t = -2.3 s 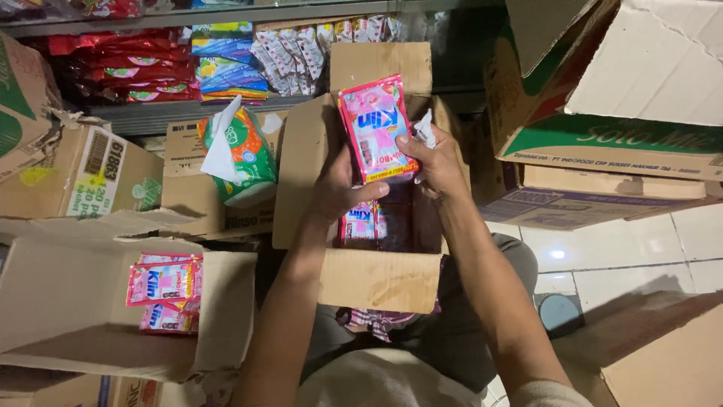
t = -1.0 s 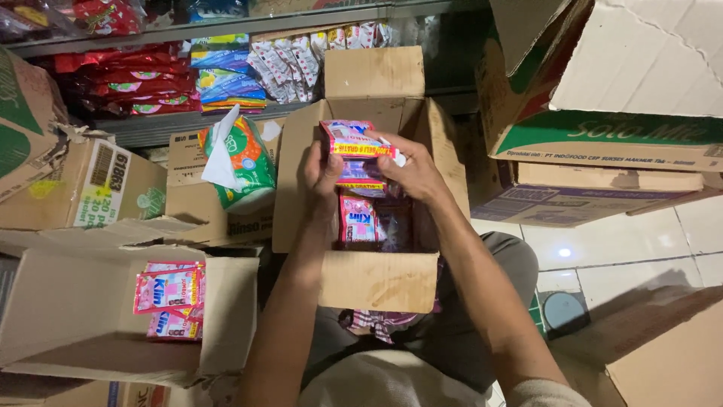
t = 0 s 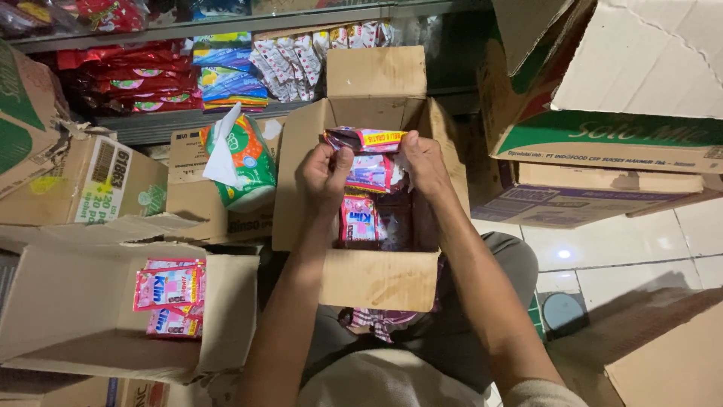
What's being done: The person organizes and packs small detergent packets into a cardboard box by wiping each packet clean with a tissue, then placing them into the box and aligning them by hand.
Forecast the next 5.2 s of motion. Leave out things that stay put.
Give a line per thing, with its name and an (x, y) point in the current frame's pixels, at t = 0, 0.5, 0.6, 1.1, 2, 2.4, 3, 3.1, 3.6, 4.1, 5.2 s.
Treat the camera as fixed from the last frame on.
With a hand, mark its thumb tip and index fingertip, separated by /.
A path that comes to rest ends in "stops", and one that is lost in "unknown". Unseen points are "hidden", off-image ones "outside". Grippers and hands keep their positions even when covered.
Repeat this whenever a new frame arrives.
pink Klin detergent sachet strip: (367, 159) (369, 156) (368, 151) (383, 140) (377, 154) (350, 162) (386, 113) (395, 107) (418, 85) (405, 116) (371, 89)
crumpled white tissue: (398, 167) (408, 161) (404, 152) (445, 94) (440, 119) (411, 168) (440, 108) (451, 97) (522, 1) hidden (438, 58)
left hand: (348, 149)/(343, 168) (357, 162)/(335, 133) (358, 162)/(331, 127) (367, 178)/(349, 135) (348, 149)/(350, 145) (298, 146)/(313, 135) (387, 89)/(379, 61) (393, 75)/(389, 42) (400, 199)/(405, 185) (376, 204)/(370, 177) (360, 32)/(330, 12)
right hand: (407, 128)/(405, 167) (415, 103)/(416, 150) (406, 100)/(415, 147) (420, 72)/(423, 112) (401, 114)/(413, 134) (382, 174)/(396, 184) (380, 131)/(395, 107) (400, 108)/(401, 91) outside (425, 47)/(418, 50) (382, 89)/(397, 46)

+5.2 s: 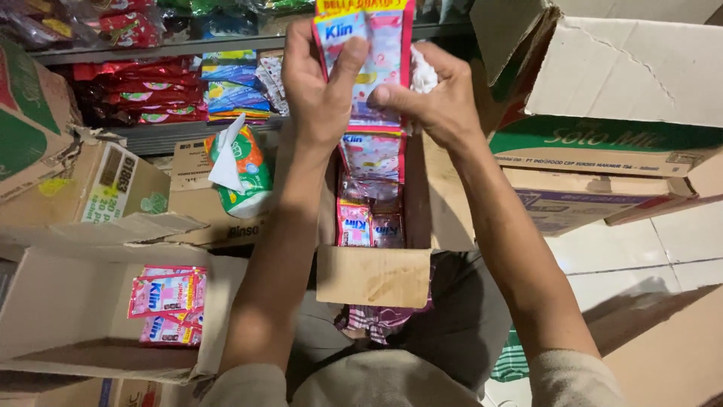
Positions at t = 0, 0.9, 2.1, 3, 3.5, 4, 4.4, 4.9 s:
pink Klin detergent sachet strip: (368, 96) (382, 114) (223, 266) (32, 320) (133, 334) (158, 317) stops
crumpled white tissue: (423, 72) (444, 18) (289, 231) (126, 278) (146, 314) (185, 269) (280, 270) (360, 220)
left hand: (360, 48)/(336, 33) (372, 192)/(379, 170) (203, 264)/(194, 250) outside/(2, 323) (120, 338)/(116, 347) (204, 277)/(191, 267) (257, 267)/(270, 271) (335, 208)/(341, 202)
right hand: (377, 97)/(389, 63) (404, 23)/(406, 13) (266, 242)/(261, 235) (121, 298)/(118, 292) (151, 317)/(152, 312) (197, 242)/(175, 254) (286, 280)/(280, 261) (371, 219)/(366, 207)

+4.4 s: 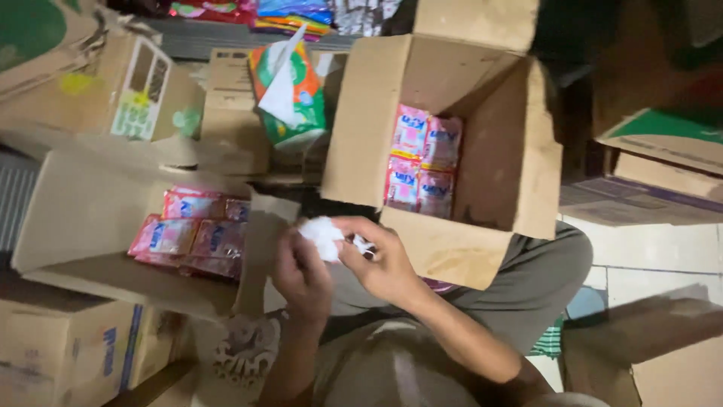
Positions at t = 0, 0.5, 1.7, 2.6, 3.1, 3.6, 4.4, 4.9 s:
crumpled white tissue: (328, 237) (431, 193) (498, 74) (509, 70) (522, 67) (514, 74) (520, 79) (500, 117)
pink Klin detergent sachet strip: (407, 157) (407, 157) (407, 157) (421, 150) (466, 113) (501, 74) (507, 120) (487, 123)
left hand: (302, 231)/(316, 236) (402, 171)/(410, 164) (471, 46)/(474, 30) (430, 152)/(423, 148) (452, 85)/(456, 85) (452, 52)/(439, 28) (468, 73)/(486, 92) (450, 79)/(450, 57)
right hand: (332, 249)/(328, 227) (446, 196)/(442, 180) (494, 71)/(499, 47) (501, 74)/(512, 46) (515, 71)/(529, 42) (502, 77)/(510, 54) (500, 79)/(492, 81) (471, 122)/(472, 113)

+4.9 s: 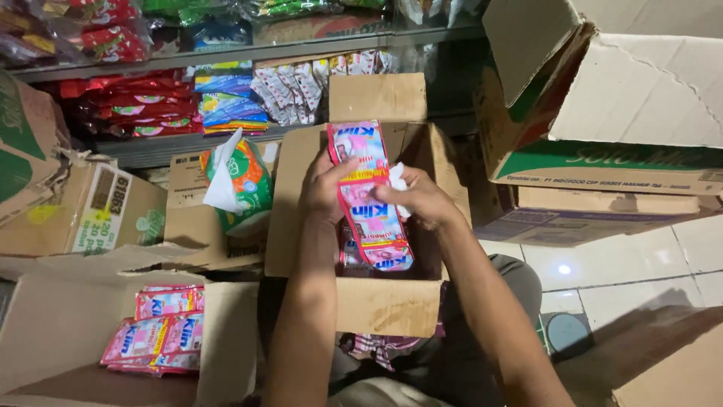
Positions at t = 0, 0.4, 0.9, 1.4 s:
crumpled white tissue: (399, 183) (412, 159) (400, 190) (396, 188)
pink Klin detergent sachet strip: (368, 194) (385, 202) (367, 157) (367, 167)
left hand: (352, 163)/(350, 146) (378, 181)/(377, 197) (349, 152)/(347, 131) (358, 166)/(358, 154)
right hand: (375, 192)/(378, 184) (388, 173)/(391, 166) (372, 207)/(375, 196) (373, 198)/(369, 189)

